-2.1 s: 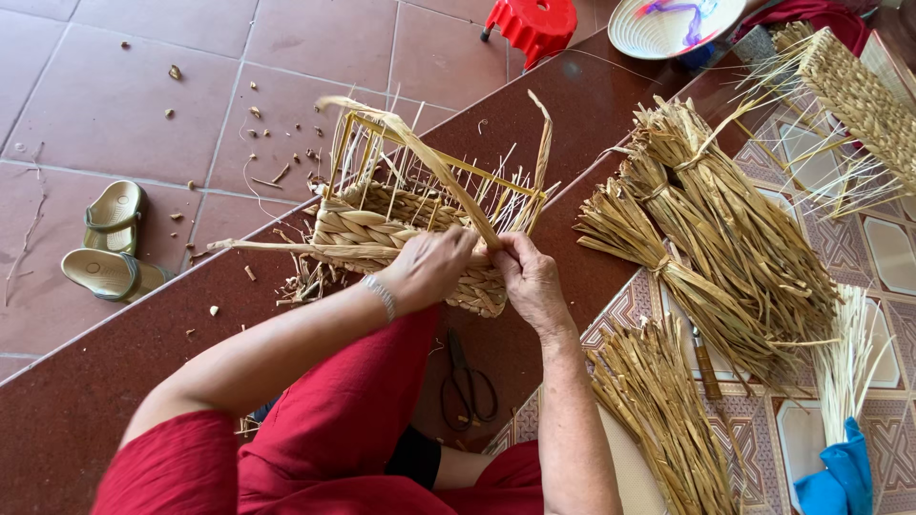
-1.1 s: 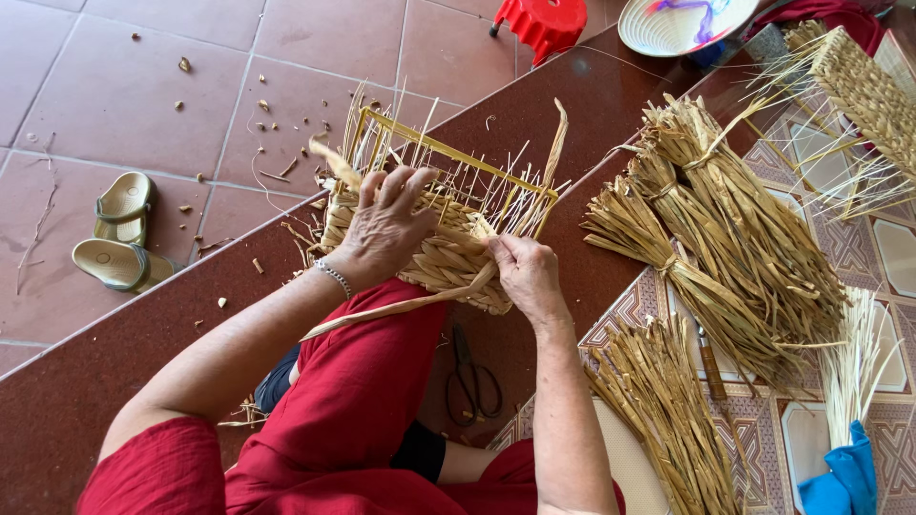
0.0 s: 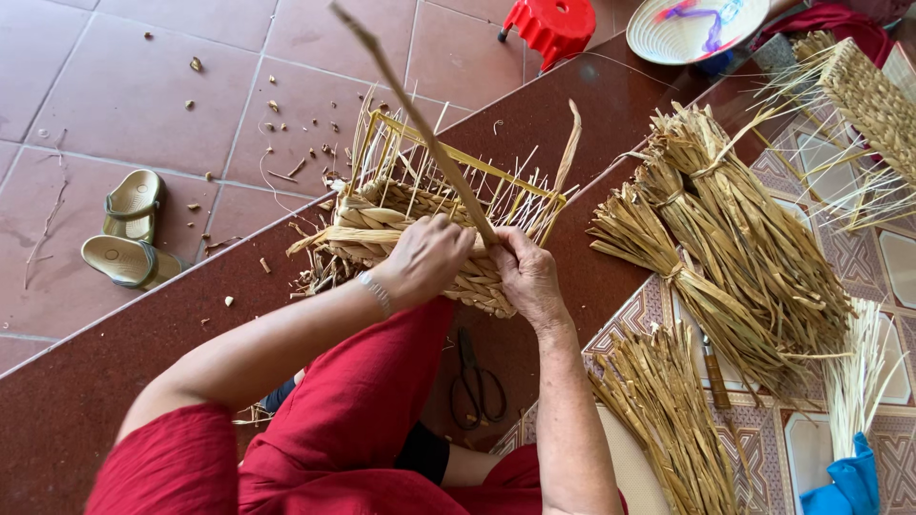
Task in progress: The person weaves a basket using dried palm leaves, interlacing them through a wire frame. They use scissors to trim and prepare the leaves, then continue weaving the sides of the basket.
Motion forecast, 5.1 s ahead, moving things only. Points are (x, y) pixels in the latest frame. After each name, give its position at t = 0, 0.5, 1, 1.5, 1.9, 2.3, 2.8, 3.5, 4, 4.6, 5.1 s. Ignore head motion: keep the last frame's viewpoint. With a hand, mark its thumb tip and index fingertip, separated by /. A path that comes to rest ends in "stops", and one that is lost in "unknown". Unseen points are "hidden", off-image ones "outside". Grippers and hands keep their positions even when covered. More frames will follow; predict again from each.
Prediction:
left hand: (461, 241)/(465, 228) (461, 234)/(467, 241) (422, 238)/(411, 232) (390, 235)/(372, 222) (390, 226)/(374, 219) (387, 228)/(370, 223) (393, 237)/(375, 230) (397, 240)/(378, 234) (398, 237)/(378, 233) (431, 286)/(421, 267) (397, 274)/(384, 265)
right hand: (491, 244)/(482, 241) (488, 235)/(487, 233) (484, 237)/(487, 243) (536, 254)/(544, 252) (530, 255)/(516, 256) (531, 257)/(516, 263) (506, 255)/(509, 257) (501, 242)/(520, 229) (481, 231)/(486, 237) (481, 233)/(484, 231) (481, 234)/(498, 220)

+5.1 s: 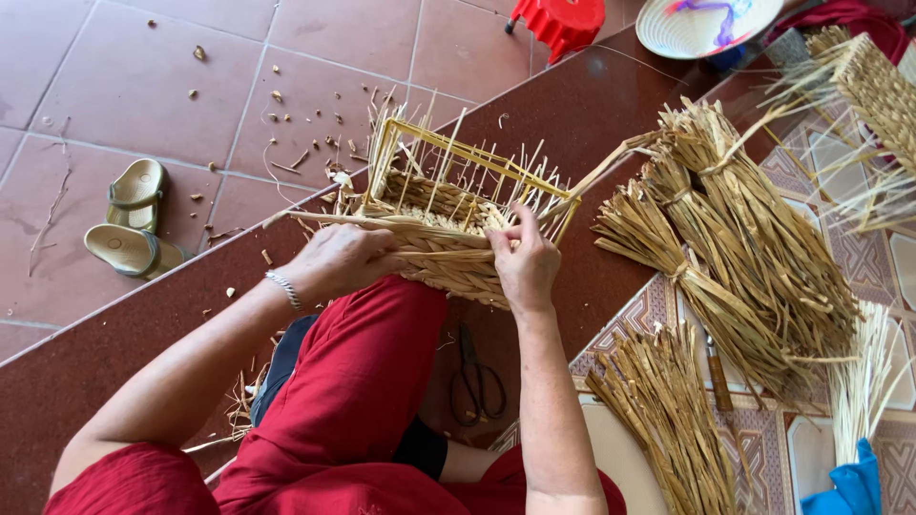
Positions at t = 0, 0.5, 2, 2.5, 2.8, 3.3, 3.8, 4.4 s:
left hand: (406, 264)/(393, 254) (425, 193)/(423, 174) (442, 223)/(445, 224) (417, 263)/(415, 273) (360, 201)/(373, 221) (371, 259)/(353, 235) (436, 230)/(449, 229) (454, 237)/(447, 242)
right hand: (491, 226)/(508, 213) (480, 233)/(482, 228) (483, 223)/(488, 223) (467, 207)/(478, 213) (467, 212)/(477, 219) (463, 212)/(466, 212) (465, 229)/(460, 223) (465, 227)/(460, 219)

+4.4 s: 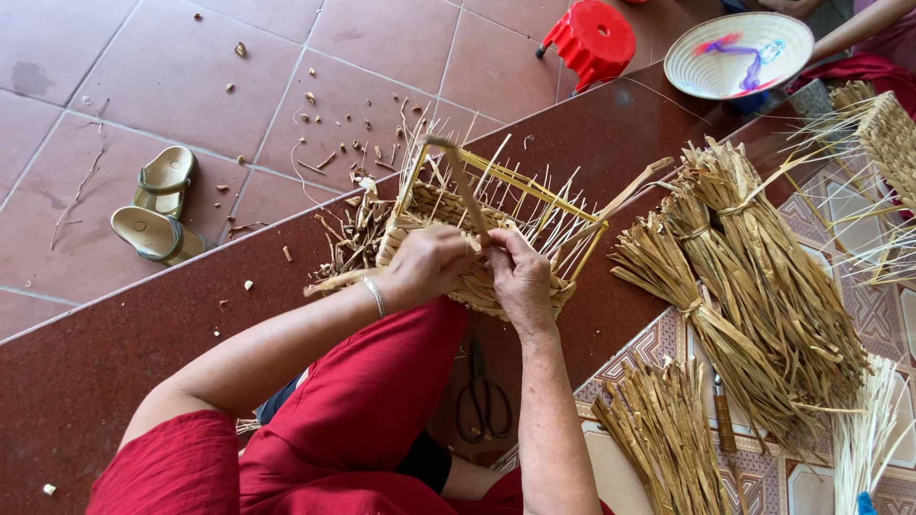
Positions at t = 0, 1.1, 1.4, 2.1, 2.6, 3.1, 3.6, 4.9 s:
woven basket with wire frame: (487, 236) (492, 241) (495, 240) (497, 247) (497, 244) (494, 244) (504, 249) (511, 243)
left hand: (472, 257)/(465, 261) (423, 278)/(426, 263) (431, 242)/(445, 231) (416, 225)/(450, 245) (401, 216)/(386, 202) (417, 227)/(399, 223) (419, 242)/(404, 246) (448, 232)/(441, 237)
right hand: (484, 248)/(480, 240) (470, 234)/(464, 229) (470, 244)/(468, 240) (472, 233)/(472, 235) (468, 229)/(471, 233) (578, 292)/(590, 286) (579, 287)/(603, 280) (478, 250)/(473, 240)

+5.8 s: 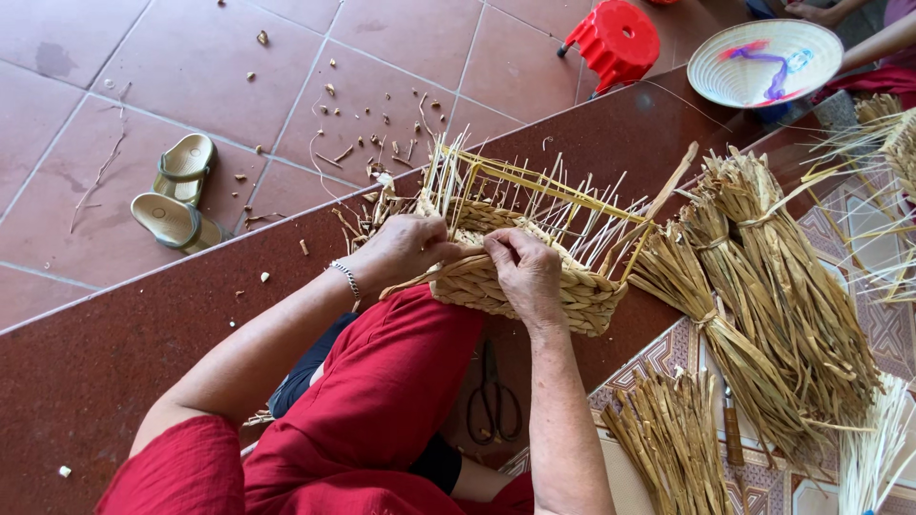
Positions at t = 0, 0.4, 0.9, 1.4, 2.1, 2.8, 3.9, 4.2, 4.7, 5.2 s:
woven basket with wire frame: (530, 246) (523, 245) (496, 221) (505, 224) (526, 216) stops
black scissors: (491, 398) (491, 398) (491, 398) (491, 398) (491, 398) (523, 395) (557, 392) (560, 391) stops
dried palm leaf strip: hidden hidden hidden (641, 468) (552, 362) (534, 385) (537, 365) (535, 366) (538, 370) (542, 373)
left hand: (459, 251)/(437, 244) (448, 248)/(433, 243) (436, 215)/(422, 215) (438, 210)/(440, 194) (555, 327)/(556, 318) (549, 337)/(555, 331) (546, 328)/(545, 338) (545, 327)/(546, 336) (547, 340)/(544, 347) (553, 336)/(552, 340)
right hand: (486, 243)/(486, 241) (488, 232)/(494, 221) (616, 381)/(611, 383) (602, 375)/(603, 376) (558, 347)/(544, 348) (513, 386)/(538, 370) (521, 393)/(569, 364) (524, 391)/(565, 364) (537, 394)/(568, 367) (543, 390)/(564, 365)

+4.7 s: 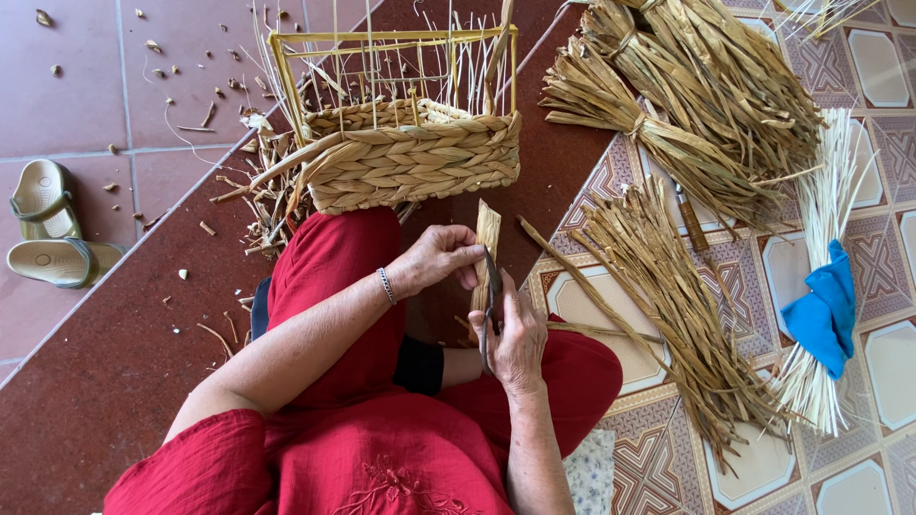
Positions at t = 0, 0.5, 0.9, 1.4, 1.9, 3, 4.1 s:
black scissors: (491, 303) (494, 306) (495, 299) (495, 298) (515, 288) (513, 267) (513, 267)
dried palm leaf strip: (482, 282) (484, 284) (483, 292) (480, 299) (472, 312) (496, 267) (474, 274)
left hand: (480, 249)/(481, 257) (480, 245)/(484, 248) (483, 250)/(484, 256) (485, 256)/(484, 264) (479, 255)/(478, 260) (430, 227)/(431, 203) (451, 284)/(446, 282)
right hand: (472, 313)/(502, 271) (478, 306)/(499, 270) (482, 305)/(498, 276) (480, 301)/(498, 271) (507, 283)/(506, 268) (517, 284)/(515, 280) (489, 286)/(491, 275)

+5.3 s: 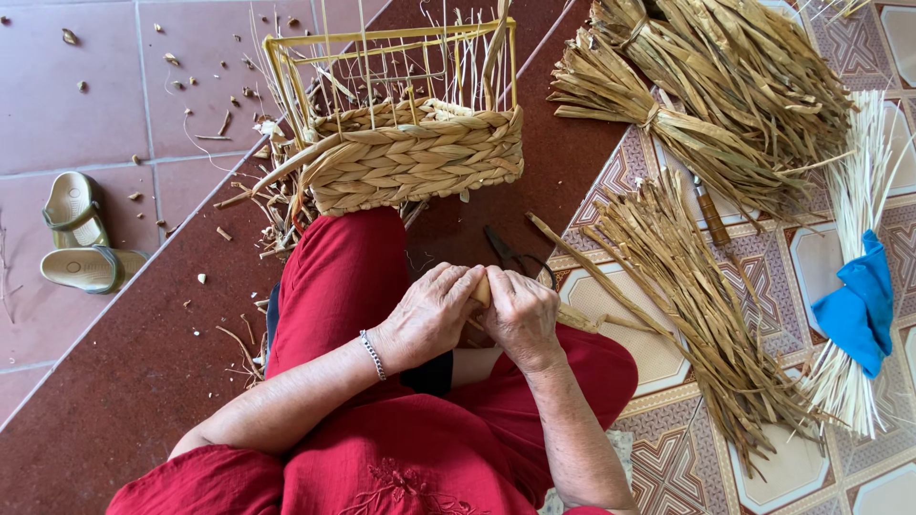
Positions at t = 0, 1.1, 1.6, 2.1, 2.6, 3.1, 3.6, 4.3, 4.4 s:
dried palm leaf strip: (484, 290) (486, 285) (478, 272) (472, 277) (481, 288) (485, 297) (479, 287) (488, 275) (488, 278)
left hand: (474, 307)/(482, 268) (469, 294)/(485, 240) (431, 254)/(449, 234) (446, 290)/(447, 286) (449, 302)/(455, 295) (482, 322)/(491, 267) (475, 283)/(479, 276) (426, 288)/(439, 250) (460, 299)/(476, 255)
right hand: (488, 275)/(490, 267) (506, 303)/(510, 277) (508, 306)/(507, 289) (507, 296)/(499, 274) (504, 280)/(503, 276) (496, 282)/(497, 269) (489, 281)/(488, 270) (563, 294)/(559, 285) (542, 295)/(542, 286)

